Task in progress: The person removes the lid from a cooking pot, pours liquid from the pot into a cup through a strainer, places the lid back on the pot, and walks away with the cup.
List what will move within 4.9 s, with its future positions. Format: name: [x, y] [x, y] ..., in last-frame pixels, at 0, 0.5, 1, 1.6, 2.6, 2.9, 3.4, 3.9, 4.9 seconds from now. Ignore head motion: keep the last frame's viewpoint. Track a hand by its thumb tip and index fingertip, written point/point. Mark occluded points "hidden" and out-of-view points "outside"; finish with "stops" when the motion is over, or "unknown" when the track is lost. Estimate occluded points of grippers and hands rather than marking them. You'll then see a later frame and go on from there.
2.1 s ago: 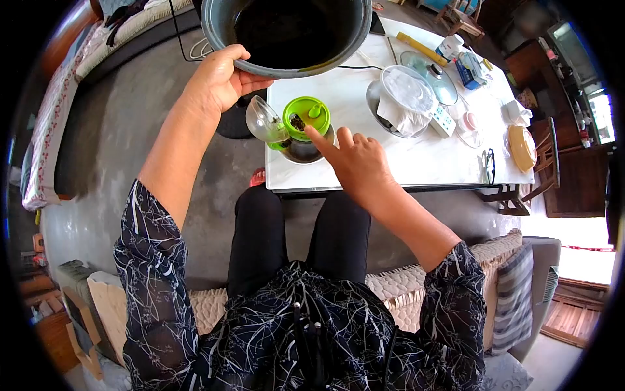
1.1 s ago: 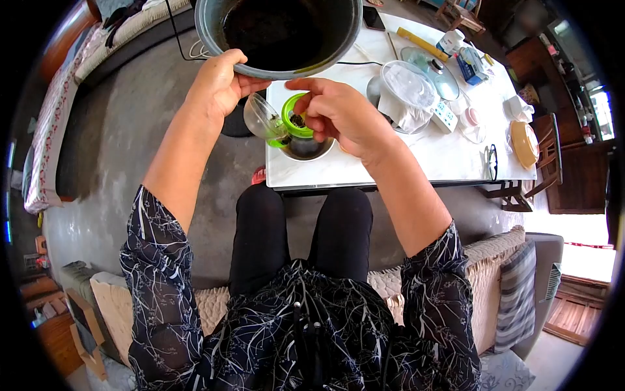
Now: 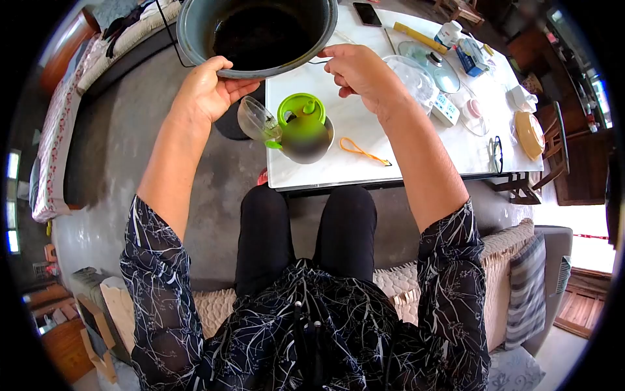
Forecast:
gray metal cooking pot: [258, 29] [264, 30] [280, 28] [276, 29] [281, 27] [283, 28] [277, 30] [273, 32] [281, 36]
left hand: [230, 61]/[241, 64] [242, 58]/[250, 61] [251, 63]/[259, 66] [248, 64]/[255, 68] [252, 68]/[255, 72] [253, 69]/[257, 73] [248, 71]/[253, 75] [242, 73]/[248, 77] [253, 75]/[263, 81]
right hand: [329, 69]/[317, 58] [339, 80]/[319, 66] [425, 201]/[419, 181] [324, 157]/[302, 118] [422, 227]/[441, 203] [418, 223]/[436, 199] [415, 210]/[417, 209] [414, 213]/[413, 222] [406, 216]/[399, 229]

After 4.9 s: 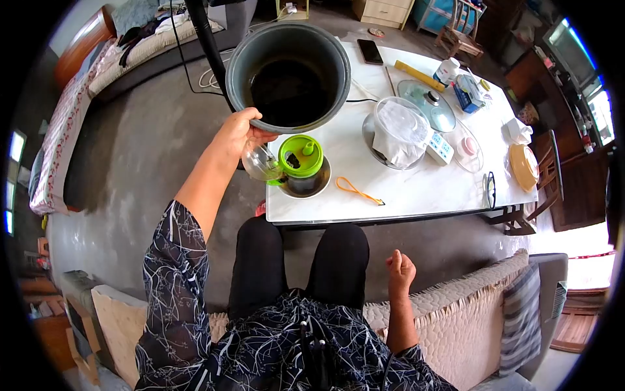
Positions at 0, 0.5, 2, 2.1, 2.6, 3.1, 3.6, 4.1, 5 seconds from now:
gray metal cooking pot: [288, 77] [296, 81] [301, 85] stops
left hand: [260, 113]/[269, 119] [268, 114]/[278, 120] [273, 119]/[273, 121] stops
right hand: [397, 252]/[390, 265] [394, 251]/[388, 264] [392, 254]/[386, 264] [392, 255]/[385, 263] [393, 257]/[387, 267] [393, 258]/[386, 267] [391, 257]/[386, 266] [391, 253]/[388, 263] [403, 232]/[398, 233]

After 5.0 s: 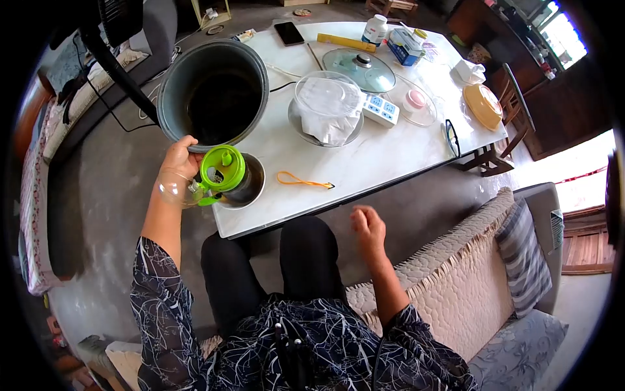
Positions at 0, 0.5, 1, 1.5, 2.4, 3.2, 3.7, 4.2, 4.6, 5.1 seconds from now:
gray metal cooking pot: [213, 95] [213, 95] [213, 96] [215, 96] [215, 95] [214, 95] [189, 89] [213, 91] [224, 90] [225, 91]
left hand: [196, 138]/[196, 140] [196, 137]/[198, 138] [196, 138]/[200, 139] [197, 139]/[200, 138] [196, 138]/[200, 139] [196, 137]/[199, 137] [178, 132]/[187, 131] [186, 130]/[194, 134] [190, 124]/[199, 132] [188, 119]/[199, 128]
right hand: [359, 211]/[356, 213] [364, 129]/[364, 125] [363, 102]/[361, 112] [353, 98]/[354, 111] [381, 149]/[378, 157] [357, 148]/[357, 163] [355, 150]/[359, 162] stops

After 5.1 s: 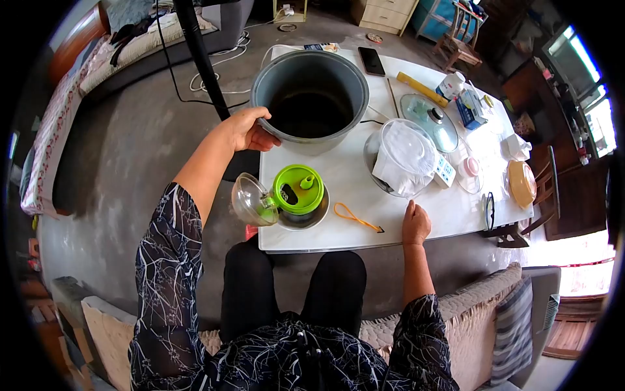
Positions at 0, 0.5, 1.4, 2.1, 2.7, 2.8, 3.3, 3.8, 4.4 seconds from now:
glass pot lid with metal knob: [431, 122] [431, 122] [431, 122] [431, 122] [435, 120] [441, 113] [342, 75] [308, 93] [309, 93]
left hand: [269, 115]/[275, 128] [269, 110]/[275, 126] [272, 98]/[266, 119] [252, 252]/[243, 229] [253, 250]/[252, 227] [253, 248]/[252, 226] [254, 240]/[253, 220] [246, 244]/[243, 225] [249, 243]/[246, 224]
right hand: [411, 202]/[411, 214] [412, 203]/[412, 215] [413, 204]/[412, 216] [444, 119]/[453, 110] [442, 108]/[446, 105] [449, 103]/[450, 102] [350, 60]/[352, 49] [306, 78]/[308, 67] [310, 76]/[316, 60]

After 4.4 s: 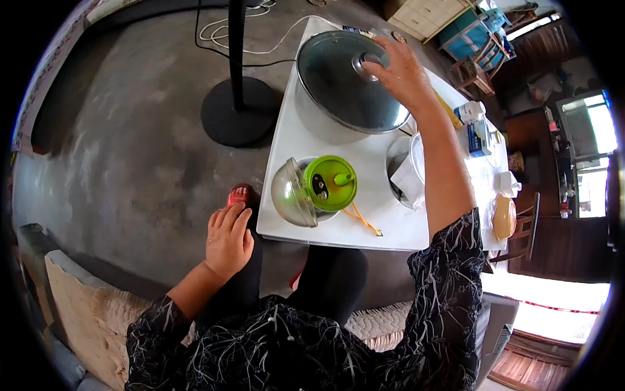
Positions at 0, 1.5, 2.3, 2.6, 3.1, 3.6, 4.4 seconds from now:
clear cup with green strainer top and flip lid: [327, 184] [316, 178] [313, 179] [296, 201] [237, 209] hidden hidden
small steel bowl: [312, 189] [312, 189] [313, 189] [302, 196] [266, 202] [26, 228] hidden
left hand: [247, 232]/[249, 210] [278, 203]/[284, 186] [309, 216]/[317, 201] [282, 186]/[294, 189] [217, 190]/[243, 194] unknown
right hand: [371, 64]/[380, 49] [381, 289]/[383, 281] [418, 220]/[425, 213] [416, 217]/[424, 210] [418, 229]/[429, 222] [386, 280]/[383, 278] [121, 7]/[124, 12]

